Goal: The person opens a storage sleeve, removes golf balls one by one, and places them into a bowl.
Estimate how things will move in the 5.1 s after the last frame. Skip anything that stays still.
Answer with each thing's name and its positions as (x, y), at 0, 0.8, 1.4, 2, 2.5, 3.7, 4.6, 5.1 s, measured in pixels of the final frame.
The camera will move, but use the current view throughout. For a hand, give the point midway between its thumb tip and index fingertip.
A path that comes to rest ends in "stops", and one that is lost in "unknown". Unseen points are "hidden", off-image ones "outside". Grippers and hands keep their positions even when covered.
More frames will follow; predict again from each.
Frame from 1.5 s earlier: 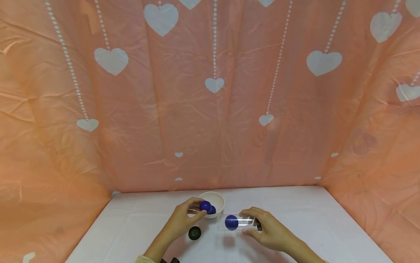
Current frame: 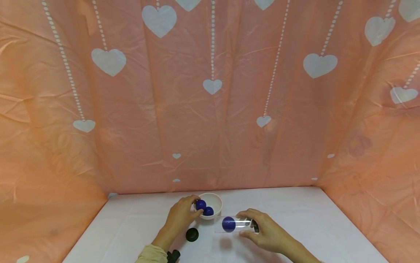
blue golf ball: (228, 224) (228, 224) (229, 224) (229, 223) (230, 221) (227, 222) (215, 221) (211, 216)
left hand: (199, 206) (199, 207) (204, 211) (213, 218) (215, 222) (215, 224) (213, 221) (209, 216)

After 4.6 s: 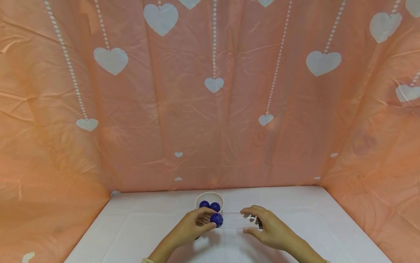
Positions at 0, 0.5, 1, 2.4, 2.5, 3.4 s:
blue golf ball: (217, 220) (212, 215) (209, 209) (205, 206) stops
left hand: (215, 220) (211, 214) (207, 209) stops

